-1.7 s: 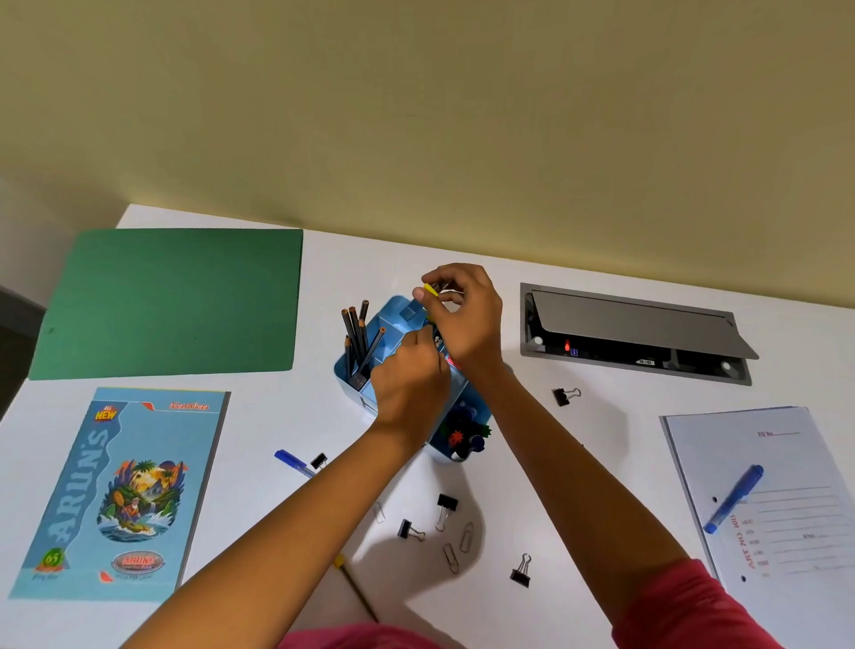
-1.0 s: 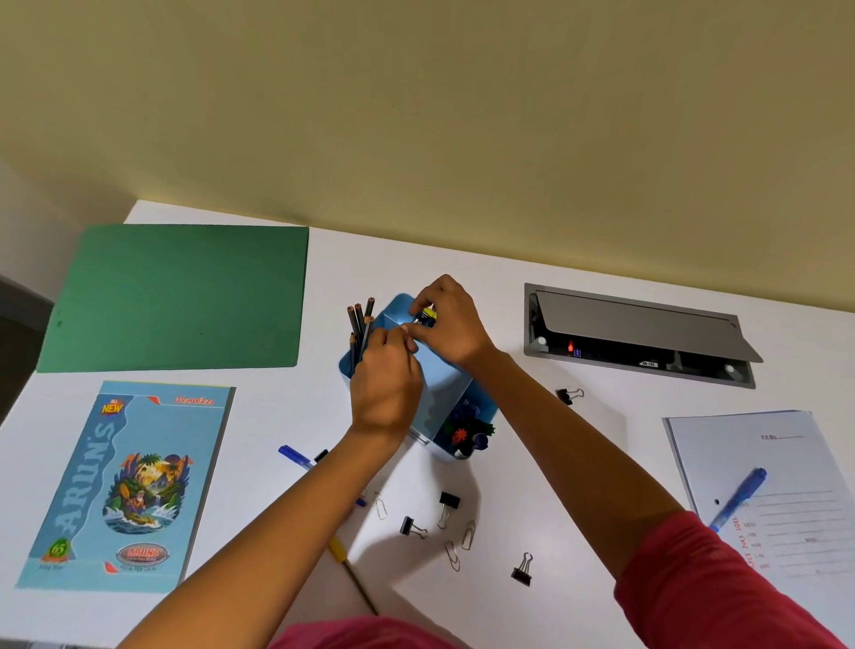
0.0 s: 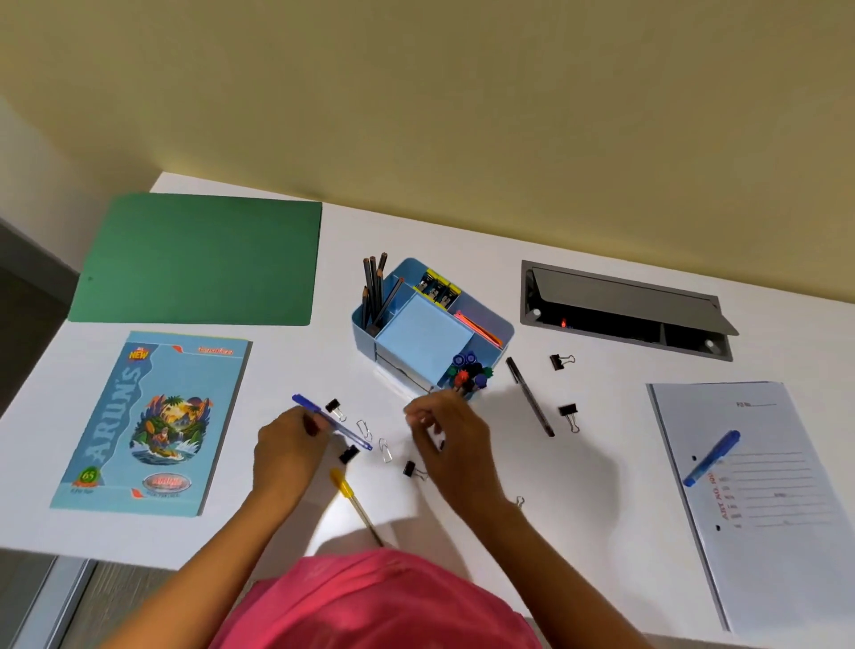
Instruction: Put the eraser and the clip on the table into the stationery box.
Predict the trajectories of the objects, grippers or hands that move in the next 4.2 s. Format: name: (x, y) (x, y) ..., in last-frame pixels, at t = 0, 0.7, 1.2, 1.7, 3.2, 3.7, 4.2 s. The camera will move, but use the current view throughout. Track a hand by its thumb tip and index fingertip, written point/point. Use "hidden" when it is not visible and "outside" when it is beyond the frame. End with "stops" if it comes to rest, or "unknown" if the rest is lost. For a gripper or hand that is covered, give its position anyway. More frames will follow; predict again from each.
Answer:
yellow-capped pen: (357, 506) (357, 474) (432, 291) (396, 278) (415, 285) stops
clear ballpoint pen with blue cap: (333, 423) (333, 423) (334, 423) (334, 426) (405, 257) hidden hidden
left hand: (318, 424)/(324, 431) (302, 432)/(302, 414) (298, 420)/(309, 397) (300, 421)/(304, 403) (391, 239)/(406, 235) (398, 252)/(407, 254) (452, 327)/(455, 322)
right hand: (418, 415)/(413, 413) (360, 467)/(361, 460) (447, 261)/(457, 238) (409, 259)/(409, 254) (509, 307)/(510, 293) (580, 347)/(573, 341) (538, 391)/(542, 393)

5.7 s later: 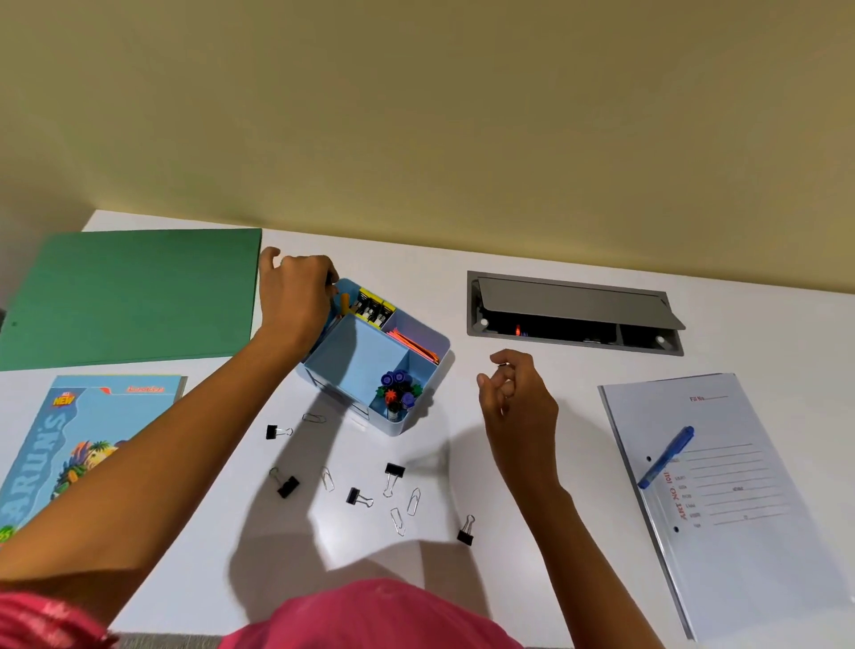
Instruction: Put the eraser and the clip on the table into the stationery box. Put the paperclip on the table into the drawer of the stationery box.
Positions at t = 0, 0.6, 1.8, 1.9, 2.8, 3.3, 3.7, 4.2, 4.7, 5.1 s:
blue stationery box: (367, 359) (367, 359) (367, 359) (367, 359) (367, 359) (367, 359) (367, 359) (367, 359) (376, 352) (393, 355)
translucent blue pen: (667, 458) (671, 452) (387, 285) (345, 248) (292, 317) (319, 331) (340, 342) stops
left hand: (326, 281)/(326, 278) (369, 284)/(374, 273) (400, 265)/(388, 261) (360, 236)/(346, 229) (278, 296)/(282, 279) (254, 320)/(258, 302) (268, 347)/(272, 346) (309, 428)/(309, 376) (312, 425)/(334, 385) (350, 444)/(367, 401)
right hand: (485, 377)/(491, 362) (620, 421)/(634, 416) (411, 323)/(417, 305) (409, 320)/(412, 302) (323, 329)/(316, 314) (312, 325)/(302, 304) (364, 365)/(353, 358) (373, 457)/(365, 413) (404, 441)/(394, 398) (442, 435)/(428, 399)

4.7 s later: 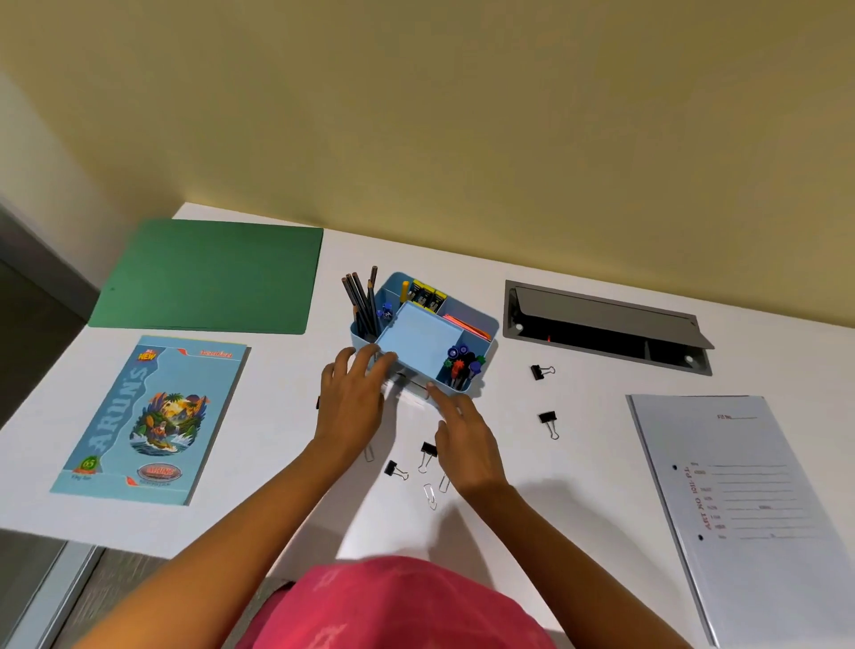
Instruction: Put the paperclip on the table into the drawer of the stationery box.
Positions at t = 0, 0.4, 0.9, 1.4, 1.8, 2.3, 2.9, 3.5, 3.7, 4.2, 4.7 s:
blue stationery box: (422, 340) (438, 344) stops
clear plastic drawer: (410, 393) (410, 393) (441, 396) (436, 392) (432, 405) stops
black binder clip: (394, 470) (394, 470) (394, 470) (394, 470) (394, 470) (394, 463) (427, 386) (411, 395) stops
black binder clip: (331, 448) (331, 448) (331, 448) (331, 448) (331, 448) (331, 449) (334, 453) (353, 438) (408, 406) (432, 404) (432, 404)
left hand: (365, 394)/(387, 360) (397, 415)/(415, 378) (388, 465)/(388, 442) (369, 463)/(379, 446) (356, 474)/(369, 455) (315, 460)/(320, 453) (333, 461)/(335, 451) (352, 446)/(353, 434) (409, 404)/(405, 397) (410, 401)/(404, 392) (314, 409)/(301, 392)
right hand: (444, 420)/(438, 378) (479, 419)/(468, 385) (428, 402)/(427, 395) (419, 402)/(425, 386) (419, 433)/(421, 423) (393, 466)/(392, 456) (427, 390)/(428, 375) (461, 412)/(461, 397) (474, 446)/(473, 430) (514, 484)/(510, 471) (491, 509)/(497, 509)

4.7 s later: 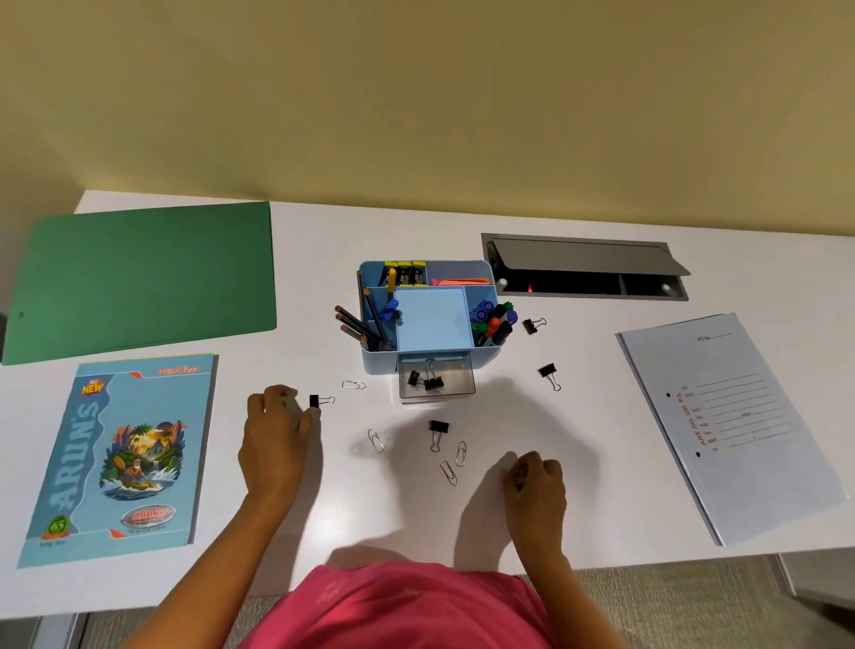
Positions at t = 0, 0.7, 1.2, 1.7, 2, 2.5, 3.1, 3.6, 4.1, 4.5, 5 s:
black binder clip: (516, 474) (441, 374) (429, 383) hidden hidden hidden hidden hidden hidden hidden hidden
black binder clip: (318, 401) (320, 408) (332, 411) (421, 369) (414, 384) stops
black binder clip: (438, 431) (438, 431) (438, 431) (438, 431) (440, 426) (440, 382) (423, 363) stops
black binder clip: (549, 373) (549, 373) (549, 373) (549, 373) (549, 373) (549, 373) (549, 373) (547, 371) (487, 373) (439, 373) (424, 375)
black binder clip: (532, 325) (532, 325) (532, 325) (532, 325) (532, 325) (532, 325) (532, 325) (532, 325) (532, 325) (532, 325) (529, 344)
left hand: (309, 411)/(290, 396) (308, 420)/(317, 407) (333, 416)/(334, 412) (433, 365)/(432, 353) (401, 382)/(403, 376) (386, 426)/(398, 427) (402, 389)/(412, 406) stops
right hand: (509, 472)/(515, 471) (442, 370)/(437, 372) (475, 424)/(464, 406) (449, 432)/(457, 417) (439, 414)/(455, 408) (438, 392)/(451, 376) (485, 366)/(483, 358) (544, 379)/(549, 369) (489, 373)/(489, 364) (455, 382)/(454, 366) (536, 337)/(529, 310)

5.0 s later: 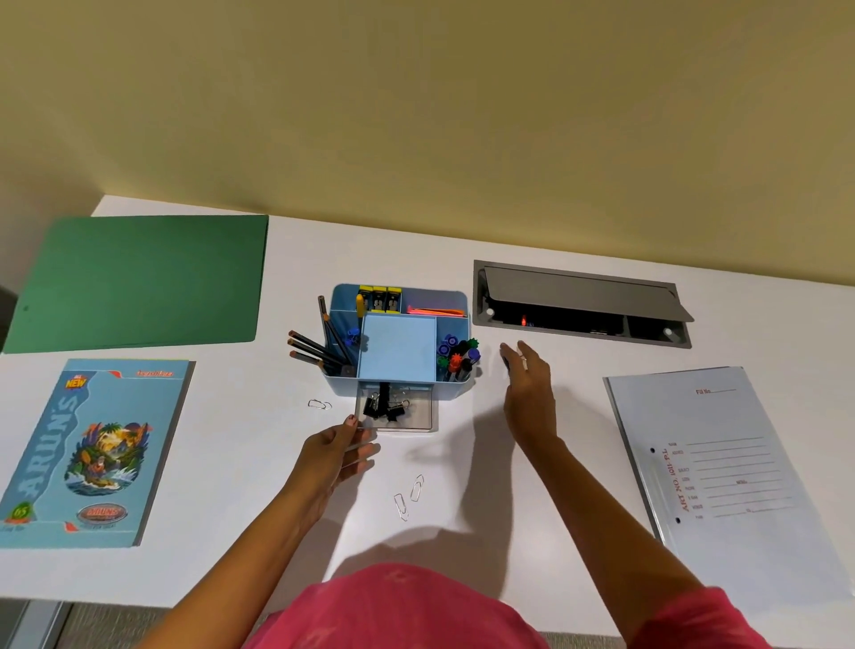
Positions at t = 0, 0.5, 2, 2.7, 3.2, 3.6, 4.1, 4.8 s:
clear plastic drawer: (397, 385) (397, 385) (397, 385) (394, 387) (391, 404) (391, 419) stops
black binder clip: (507, 380) (502, 399) hidden hidden hidden hidden hidden hidden
silver paperclip: (417, 488) (417, 488) (417, 488) (417, 488) (417, 488) (417, 488) (413, 485) (396, 421)
left hand: (355, 421)/(374, 433) (355, 420)/(373, 434) (322, 395)/(377, 415) (360, 422)/(370, 416) (333, 459)/(345, 446) (308, 482)/(319, 472) (312, 435)/(308, 436) (315, 458)/(318, 471)
right hand: (512, 374)/(508, 346) (501, 414)/(500, 394) (415, 430)/(415, 432) (414, 440)/(402, 390) (407, 425)/(397, 398) (439, 467)/(423, 449) (419, 477)/(431, 490) (404, 425)/(409, 425)

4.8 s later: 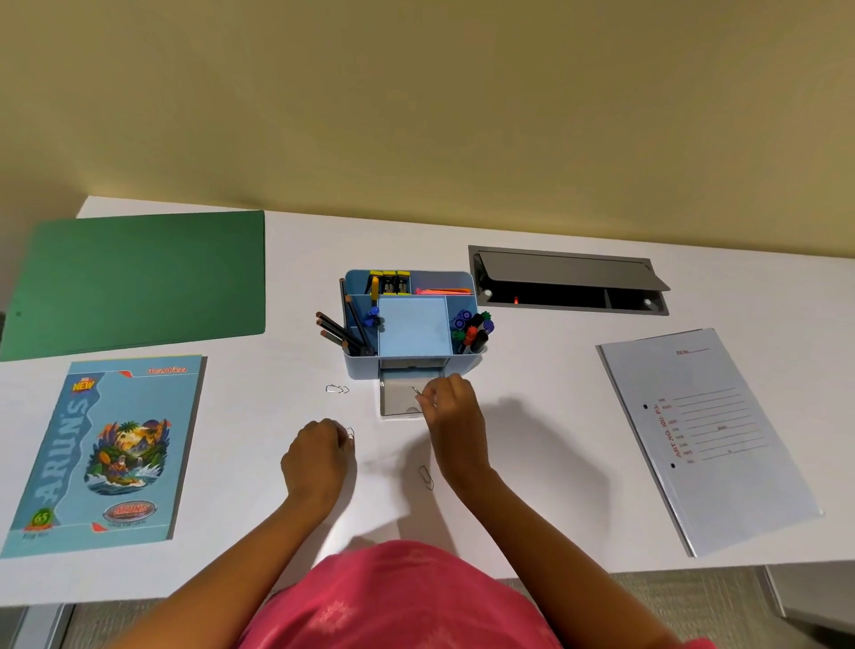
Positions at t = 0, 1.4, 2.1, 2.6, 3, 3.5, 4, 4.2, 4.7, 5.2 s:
clear plastic drawer: (409, 395) (409, 395) (409, 395) (409, 395) (409, 395) (409, 395) (409, 395) (409, 395) (412, 380) (412, 367)
silver paperclip: (426, 478) (433, 471) (434, 470) (424, 400) (411, 388) (407, 396) (407, 396) (407, 396) hidden hidden
silver paperclip: (350, 435) (401, 404) (401, 404) (401, 404) (401, 404) (401, 404) (401, 404) (401, 404) hidden hidden
pair of silver paperclips: (337, 389) (337, 389) (339, 389) (333, 392) (344, 400) (387, 380) (391, 404) (391, 404) hidden hidden
left hand: (340, 438)/(344, 450) (361, 398)/(368, 402) (324, 388)/(322, 383) (315, 398)/(321, 404) (331, 408)/(341, 414) (378, 383)/(380, 390) (369, 397)/(372, 406) (361, 405)/(368, 435) (371, 412)/(386, 407) (375, 392)/(384, 385)
right hand: (425, 398)/(429, 398) (428, 462)/(438, 464) (436, 466)/(437, 469) (431, 399)/(434, 402) (425, 376)/(425, 380) (464, 418)/(461, 418) (469, 428)/(457, 425) (459, 429)/(447, 422) (443, 418)/(439, 396) (435, 399)/(434, 380)

